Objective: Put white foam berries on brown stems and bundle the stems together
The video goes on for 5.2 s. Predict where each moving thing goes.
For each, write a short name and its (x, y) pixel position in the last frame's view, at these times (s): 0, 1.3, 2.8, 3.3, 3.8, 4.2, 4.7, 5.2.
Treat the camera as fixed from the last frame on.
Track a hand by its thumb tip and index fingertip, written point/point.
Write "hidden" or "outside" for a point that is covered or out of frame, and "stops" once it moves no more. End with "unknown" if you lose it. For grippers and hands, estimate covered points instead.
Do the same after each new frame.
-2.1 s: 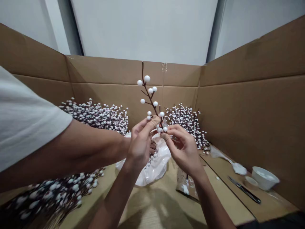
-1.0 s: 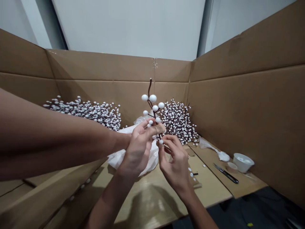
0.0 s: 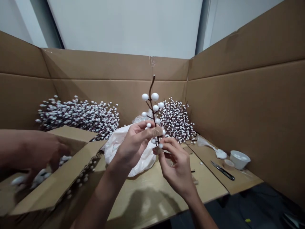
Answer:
brown stem with white berries: (155, 122) (159, 123) (153, 125) (156, 126) (160, 129) stops
white foam berry: hidden hidden hidden hidden hidden (176, 127) (170, 127) (168, 128)
left hand: (162, 131)/(159, 127) (166, 127)/(159, 122) (158, 129)/(153, 121) (160, 132)/(154, 124) (163, 136)/(159, 127) stops

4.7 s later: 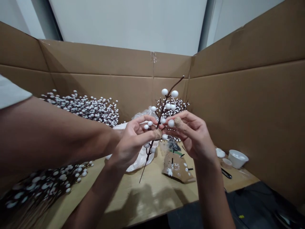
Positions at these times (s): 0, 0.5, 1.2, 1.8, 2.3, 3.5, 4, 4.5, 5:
brown stem with white berries: (158, 125) (159, 126) (158, 128) (158, 127) (159, 127) (154, 133) (149, 134) (155, 136) (154, 138)
left hand: (164, 133)/(158, 124) (165, 134)/(158, 123) (165, 133)/(156, 120) (164, 131)/(155, 118) (166, 127)/(155, 117) (160, 121)/(152, 116) (156, 121)/(149, 113) (162, 128)/(154, 117) (162, 128)/(153, 116)
right hand: (174, 121)/(173, 123) (170, 122)/(169, 124) (167, 123)/(166, 124) (169, 122)/(166, 123) (153, 171)/(149, 165) (152, 175)/(150, 181) (155, 167)/(151, 169) unknown

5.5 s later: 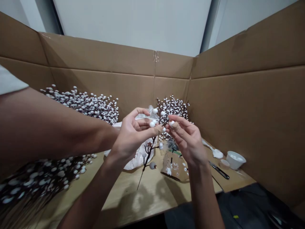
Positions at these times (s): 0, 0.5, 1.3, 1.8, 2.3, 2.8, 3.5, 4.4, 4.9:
brown stem with white berries: (154, 138) (152, 141) (152, 142) (149, 142) (149, 144) (147, 143) (147, 144) (159, 140) (151, 139)
white foam berry: (172, 123) (173, 122) (171, 124) (170, 124) (169, 125) (167, 124) (166, 124) (167, 133) (162, 130)
left hand: (165, 128)/(150, 115) (164, 131)/(147, 117) (166, 131)/(147, 116) (164, 129)/(144, 116) (165, 131)/(142, 116) (164, 128)/(140, 116) (164, 128)/(138, 116) (167, 129)/(160, 118) (159, 125)/(158, 116)
right hand: (174, 125)/(173, 117) (175, 125)/(175, 119) (172, 126)/(172, 121) (170, 125)/(170, 120) (168, 125)/(167, 122) (166, 124)/(166, 121) (165, 124)/(166, 121) (168, 135)/(170, 129) (161, 134)/(163, 128)

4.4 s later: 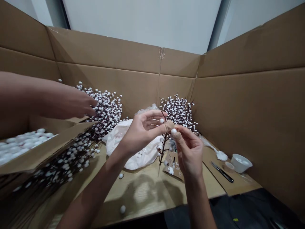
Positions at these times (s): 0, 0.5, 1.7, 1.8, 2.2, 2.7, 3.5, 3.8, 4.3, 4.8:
brown stem with white berries: (165, 139) (156, 138) (155, 139) (155, 139) (155, 139) (157, 142) (158, 140) (157, 140) (154, 141) (151, 140)
white foam berry: (173, 132) (168, 129) (166, 132) (166, 133) (164, 135) hidden hidden hidden hidden hidden
white foam berry: (122, 209) (122, 209) (126, 210) (132, 215) hidden (173, 106) hidden hidden (164, 117) (160, 119)
left hand: (174, 128)/(167, 116) (165, 124)/(165, 114) (165, 124)/(165, 112) (165, 124)/(165, 112) (165, 125)/(167, 118) (168, 121)/(170, 121) (170, 127)/(174, 126) (170, 126)/(173, 126) (168, 125)/(172, 129) (165, 124)/(167, 131)
right hand: (174, 134)/(177, 128) (167, 132)/(169, 126) (129, 217)/(121, 217) outside/(127, 223) (194, 124)/(191, 120) (176, 97)/(171, 105) (176, 101)/(169, 108) (176, 101)/(168, 108) (171, 104)/(165, 109) (168, 107)/(165, 110)

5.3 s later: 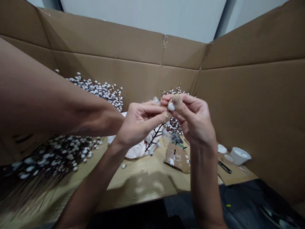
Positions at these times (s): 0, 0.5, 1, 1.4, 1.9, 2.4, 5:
brown stem with white berries: (157, 132) (156, 134) (158, 134) (159, 134) (151, 130) (126, 122) hidden
white foam berry: (172, 106) (171, 108) (173, 109) (173, 110) (164, 101) (130, 84) hidden
left hand: (173, 115)/(175, 121) (173, 118)/(175, 122) (174, 119)/(177, 118) (174, 119)/(178, 120) (165, 113)/(167, 114) (135, 93)/(135, 94) unknown
right hand: (174, 97)/(166, 101) (175, 98)/(169, 103) (174, 101)/(170, 105) (175, 103)/(170, 106) (180, 124)/(168, 115) (118, 158)/(123, 157) (109, 189)/(129, 149)

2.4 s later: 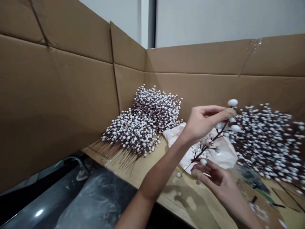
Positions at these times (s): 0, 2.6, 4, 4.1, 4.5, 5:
white plastic bag of berries: (203, 148) (203, 148) (198, 141) (197, 138) (192, 127) (190, 130)
right hand: (193, 169)/(192, 169) (195, 198)/(208, 166) (207, 129)/(206, 123) (207, 143)/(208, 128) (218, 129)/(216, 129) (203, 125)/(204, 124)

